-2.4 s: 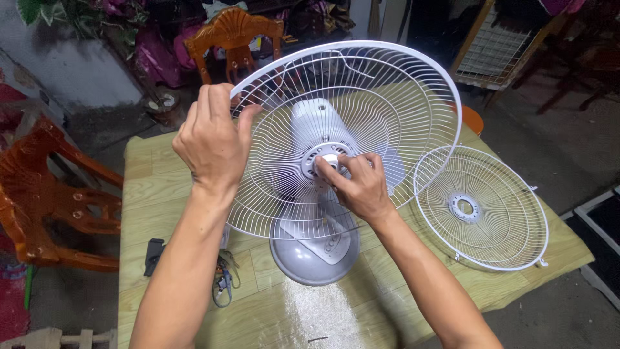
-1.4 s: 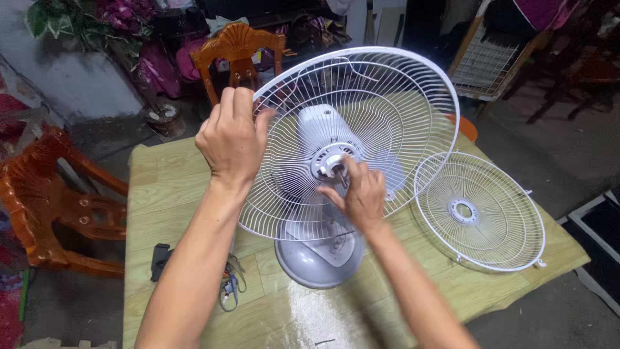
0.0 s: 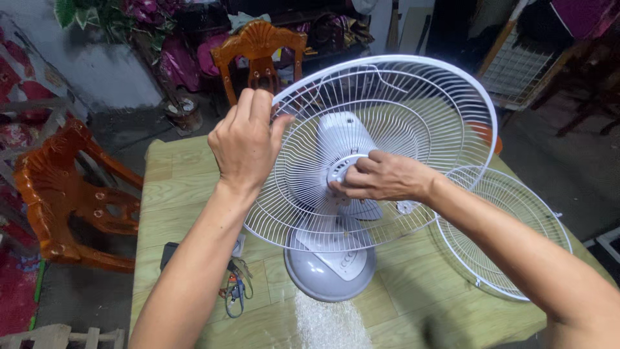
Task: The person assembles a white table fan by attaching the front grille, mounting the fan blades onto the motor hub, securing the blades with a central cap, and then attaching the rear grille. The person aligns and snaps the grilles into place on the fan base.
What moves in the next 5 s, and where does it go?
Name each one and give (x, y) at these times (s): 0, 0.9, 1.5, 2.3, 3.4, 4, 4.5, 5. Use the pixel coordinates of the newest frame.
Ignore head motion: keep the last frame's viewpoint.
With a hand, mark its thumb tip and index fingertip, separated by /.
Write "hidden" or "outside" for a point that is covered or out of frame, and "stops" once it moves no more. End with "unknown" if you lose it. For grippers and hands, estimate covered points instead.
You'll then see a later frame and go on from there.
right hand: (363, 182)/(331, 181) (333, 186)/(354, 160) (351, 202)/(362, 169) (335, 183)/(352, 166) (332, 184)/(360, 177) (365, 193)/(341, 179) (354, 179)/(342, 174) (335, 190)/(365, 170)

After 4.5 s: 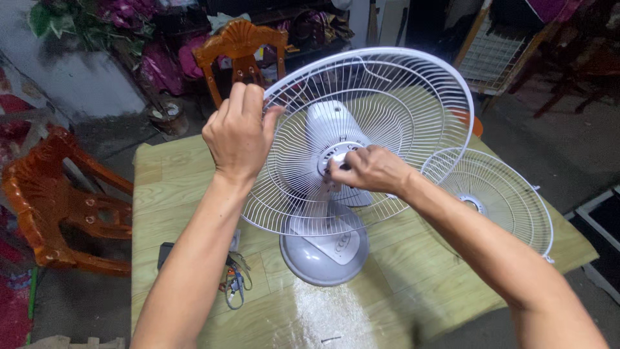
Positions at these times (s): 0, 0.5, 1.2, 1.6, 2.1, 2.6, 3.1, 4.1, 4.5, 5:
right hand: (346, 165)/(334, 161) (328, 176)/(356, 156) (345, 164)/(333, 163) (336, 174)/(337, 154) (331, 165)/(355, 156) (358, 169)/(331, 165) (351, 164)/(327, 165) (329, 178)/(340, 153) (329, 179)/(341, 154) (333, 182)/(345, 156)

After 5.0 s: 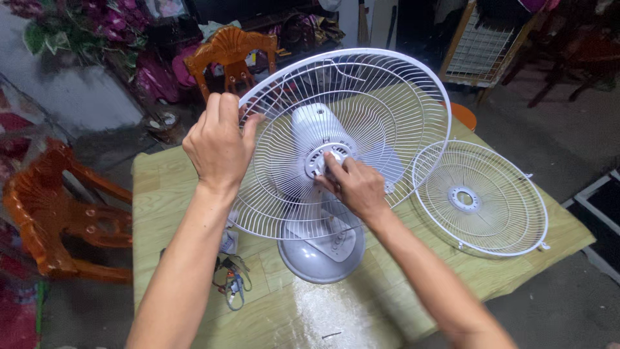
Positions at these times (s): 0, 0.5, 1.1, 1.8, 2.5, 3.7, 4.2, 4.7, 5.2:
grey three-blade fan propeller: (372, 162) (372, 162) (372, 162) (372, 162) (372, 162) (372, 162) (372, 162) (378, 150) (448, 138)
left hand: (261, 117)/(235, 113) (261, 120)/(234, 116) (260, 120)/(233, 114) (239, 162)/(209, 149) (238, 161)/(209, 151) (442, 207)/(449, 194) (405, 210)/(401, 196) (411, 203)/(408, 183) (442, 185)/(445, 161)
right hand: (319, 181)/(329, 155) (340, 174)/(321, 174) (312, 181)/(315, 168) (315, 179)/(329, 158) (311, 179)/(328, 159) (433, 191)/(432, 187) (375, 192)/(367, 194) (386, 172)/(387, 167) (456, 158)/(454, 152)

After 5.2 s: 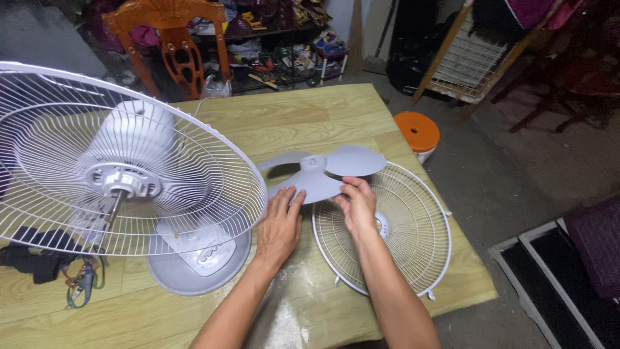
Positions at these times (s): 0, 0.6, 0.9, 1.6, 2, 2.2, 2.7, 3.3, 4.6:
grey three-blade fan propeller: (313, 165) (315, 218) (277, 267) (135, 297) (87, 291) (88, 286) (92, 266) (91, 256) (214, 258)
left hand: (297, 217)/(301, 191) (282, 231)/(287, 218) (218, 253)/(219, 237) (77, 262)/(79, 251) (16, 260)/(2, 240) outside (59, 254)/(65, 246) (77, 265)/(84, 248) (127, 227)/(119, 217)
right hand: (344, 186)/(346, 178) (369, 212)/(370, 206) (337, 248)/(337, 244) (179, 284)/(214, 254) (143, 278)/(170, 247) (133, 272)/(167, 245) (102, 267)/(136, 245) (105, 259)/(133, 242) (220, 242)/(263, 247)

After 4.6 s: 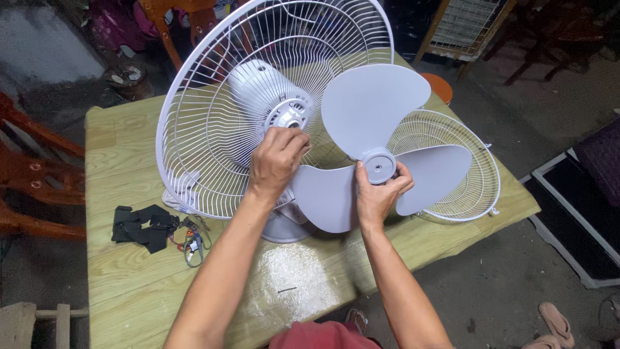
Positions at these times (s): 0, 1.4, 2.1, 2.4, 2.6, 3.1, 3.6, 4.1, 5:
grey three-blade fan propeller: (378, 166) (362, 161) (307, 174) (305, 171) (301, 164) (301, 158) (298, 156) (297, 156) (302, 158)
left hand: (308, 146)/(307, 136) (350, 172)/(346, 156) (265, 194)/(224, 171) (247, 143)/(221, 122) (193, 94)/(136, 53) (176, 80)/(177, 65) stops
right hand: (358, 164)/(396, 164) (343, 170)/(380, 153) (290, 193)/(326, 173) (290, 187)/(321, 166) (286, 182)/(317, 159) (286, 177)/(317, 148) (285, 175)/(315, 146) (286, 176)/(311, 145) (289, 178)/(317, 147)

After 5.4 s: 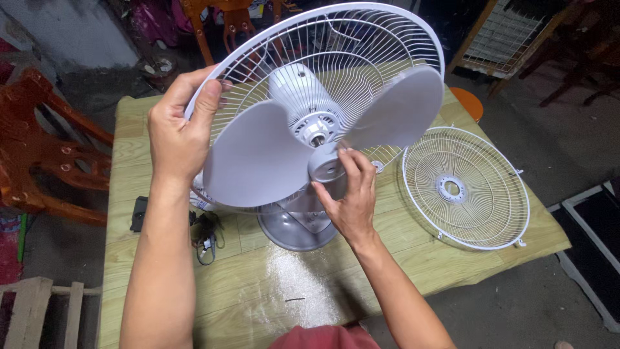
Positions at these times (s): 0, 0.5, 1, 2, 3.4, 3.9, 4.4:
grey three-blade fan propeller: (326, 164) (325, 158) (328, 160) (324, 157) (319, 152) (321, 156) (321, 156)
white wire rear grille with handle: (319, 121) (316, 119) (319, 120) (307, 117) (299, 120) stops
left hand: (218, 85)/(222, 71) (222, 80)/(223, 68) (219, 78)/(220, 72) (325, 167)/(304, 137) (333, 160)/(334, 139) (336, 170)/(318, 157) (359, 204)/(368, 188)
right hand: (314, 185)/(343, 151) (314, 179)/(340, 142) (316, 183)/(343, 145) (369, 157)/(370, 137) (312, 32)/(337, 35) (380, 7)/outside (372, 184)/(375, 180)

